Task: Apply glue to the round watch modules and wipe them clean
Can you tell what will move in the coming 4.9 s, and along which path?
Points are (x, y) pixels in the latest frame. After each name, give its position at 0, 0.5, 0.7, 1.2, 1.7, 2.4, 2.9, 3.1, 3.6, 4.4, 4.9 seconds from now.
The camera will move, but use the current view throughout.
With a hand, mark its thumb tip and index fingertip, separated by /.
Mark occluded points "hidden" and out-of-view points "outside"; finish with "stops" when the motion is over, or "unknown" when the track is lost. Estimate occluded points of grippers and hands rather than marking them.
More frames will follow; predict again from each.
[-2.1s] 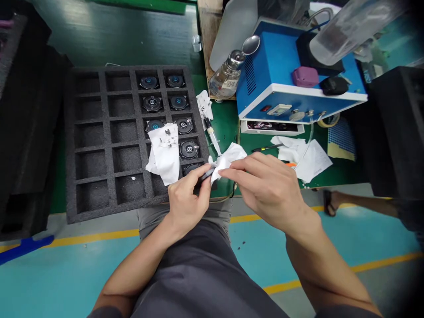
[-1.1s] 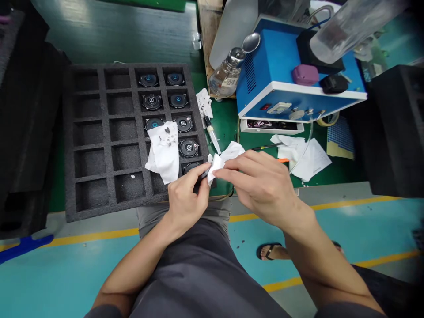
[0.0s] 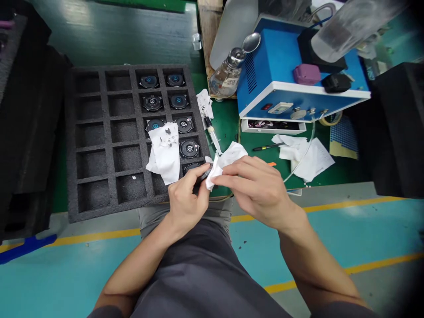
round black watch module: (203, 175) (204, 175) (202, 177) (205, 173) (190, 171) (189, 170) (191, 172) (192, 173) (194, 173) (196, 166) (197, 162)
small white wiping cloth: (214, 172) (219, 170) (217, 171) (229, 158) (219, 167) (210, 161) (210, 163) (210, 164) (212, 165) (259, 151) (249, 140)
thin orange stick: (272, 164) hidden hidden hidden hidden (294, 148) (292, 146) (289, 149) (292, 145) (268, 156) (252, 158)
left hand: (206, 180)/(212, 166) (207, 179)/(212, 165) (206, 178)/(211, 164) (210, 177)/(212, 164) (190, 163)/(194, 156) (192, 165)/(196, 159) (195, 166)/(197, 159) (196, 167)/(197, 160) (197, 166)/(198, 160) (199, 172)/(195, 153) (201, 170)/(194, 150)
right hand: (234, 176)/(218, 181) (230, 182)/(214, 178) (229, 182)/(213, 178) (249, 170)/(237, 163) (239, 173)/(222, 173) (225, 165)/(210, 168) (225, 165)/(212, 170) (225, 166)/(211, 171) (231, 165)/(215, 172) (273, 163)/(268, 150) (261, 165)/(250, 160)

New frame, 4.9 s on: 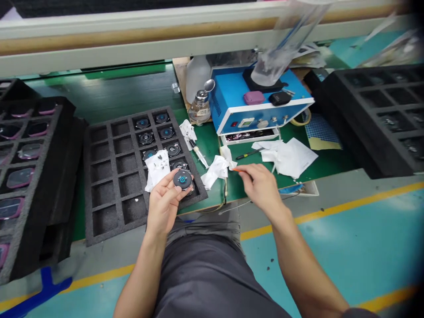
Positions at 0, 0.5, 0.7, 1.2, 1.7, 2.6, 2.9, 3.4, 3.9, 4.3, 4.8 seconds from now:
round black watch module: (183, 179) (199, 167) (197, 169) (199, 175) (201, 173) (193, 174) (192, 174) (191, 171) (192, 173) (194, 173) (188, 175)
small white wiping cloth: (227, 157) (227, 157) (227, 157) (201, 166) (207, 153) (209, 82) (197, 93) (200, 117) (208, 152) (195, 155) (188, 170)
thin orange stick: (236, 169) (244, 146) (235, 158) (245, 162) stops
left hand: (185, 185)/(180, 171) (202, 173)/(193, 159) (200, 174)/(193, 161) (202, 178)/(199, 163) (203, 180)/(202, 168) (194, 178)/(192, 166) stops
right hand: (243, 173)/(235, 170) (248, 152)/(243, 143) (233, 155)/(231, 153) (208, 169)/(209, 167) (206, 159)/(211, 164) (205, 84)/(204, 80) (200, 93)/(199, 94) (198, 119)/(200, 124) (204, 153)/(207, 157) (194, 161)/(195, 165) (187, 173)/(187, 177)

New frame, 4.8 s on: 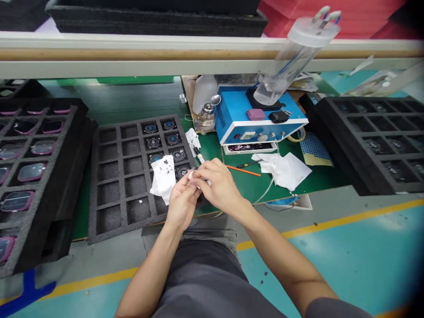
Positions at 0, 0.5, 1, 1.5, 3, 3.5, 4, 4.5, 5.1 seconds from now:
round black watch module: (195, 179) (197, 176) (200, 175) (207, 171) hidden hidden hidden hidden hidden
small white wiping cloth: (192, 175) (198, 167) (208, 178) (233, 173) stops
white cloth with black glue stains: (163, 178) (163, 178) (163, 178) (163, 178) (163, 178) (163, 178) (163, 183) (159, 177) (133, 149)
left hand: (201, 182)/(198, 170) (199, 180)/(196, 168) (200, 180)/(199, 168) (204, 177)/(201, 165) (225, 186)/(220, 177) (164, 201)/(163, 197) (146, 201)/(146, 193) (141, 203)/(138, 193) (129, 203)/(125, 194)
right hand: (194, 178)/(193, 182) (200, 170)/(202, 176) (210, 174)/(213, 180) (226, 174)/(227, 161) unknown

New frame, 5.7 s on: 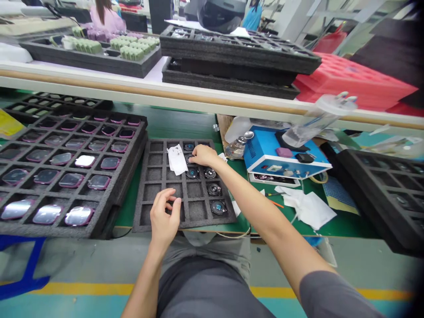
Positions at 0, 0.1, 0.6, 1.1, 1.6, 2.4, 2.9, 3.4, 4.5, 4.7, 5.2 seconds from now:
round black watch module: (191, 160) (192, 160) (214, 179) (218, 184) (214, 183) (214, 187) (215, 190) (218, 194) (220, 196) stops
glue syringe with white plunger: (232, 182) (232, 182) (232, 182) (232, 182) (232, 179) (247, 149) (248, 159) (263, 172) (260, 183) stops
left hand: (178, 198)/(177, 193) (178, 198)/(177, 193) (218, 184)/(212, 177) (221, 183)/(213, 180) (213, 183)/(212, 179) (220, 191)/(211, 182) (219, 194)/(214, 183) (219, 198)/(219, 189) (222, 199)/(222, 190) stops
right hand: (190, 162)/(193, 158) (190, 161)/(192, 156) (216, 186)/(214, 167) (275, 195)/(273, 197) (240, 189)/(238, 184) (246, 147)/(241, 148) (252, 153)/(247, 153) (303, 156)/(273, 175) (293, 164)/(270, 190) (290, 165)/(270, 190) (285, 165)/(271, 189)

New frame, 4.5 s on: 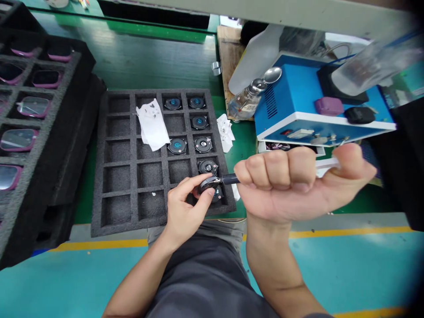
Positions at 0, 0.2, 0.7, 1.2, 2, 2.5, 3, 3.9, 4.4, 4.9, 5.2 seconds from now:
glue syringe with white plunger: (282, 171) (283, 171) (284, 171) (285, 169) (288, 168) (290, 167) (297, 166) (303, 170) (309, 171) (317, 172) (322, 173)
left hand: (211, 189)/(212, 175) (211, 189)/(212, 175) (212, 190)/(212, 175) (212, 189)/(212, 176) (213, 189)/(212, 178) (214, 189)/(212, 179) (214, 189)/(210, 181) (216, 189)/(206, 182) (214, 189)/(205, 183) (212, 189)/(203, 182) (213, 188)/(200, 180)
right hand: (421, 143)/(302, 188) (401, 146)/(301, 187) (376, 142)/(303, 186) (381, 138)/(302, 182) (370, 134)/(305, 178) (367, 136)/(309, 178) (404, 131)/(316, 180) outside/(320, 186) outside/(325, 189) outside/(331, 191) outside/(334, 193)

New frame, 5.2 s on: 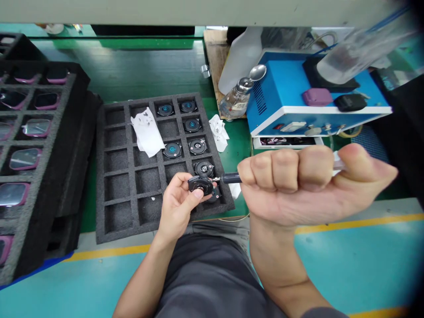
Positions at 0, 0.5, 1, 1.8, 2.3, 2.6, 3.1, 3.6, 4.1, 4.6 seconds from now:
glue syringe with white plunger: (282, 170) (286, 174) (292, 172) (282, 169) (272, 172) (269, 172) (269, 171) (269, 171) (270, 171) (309, 172)
left hand: (205, 190)/(194, 182) (203, 189)/(193, 181) (203, 188)/(194, 180) (202, 187)/(200, 181) (212, 189)/(202, 182) (212, 189)/(202, 182) (212, 189)/(202, 182) (212, 189)/(202, 182) (210, 189)/(201, 182) (207, 191)/(203, 179)
right hand: (385, 139)/(315, 186) (388, 144)/(318, 192) outside/(324, 186) unknown

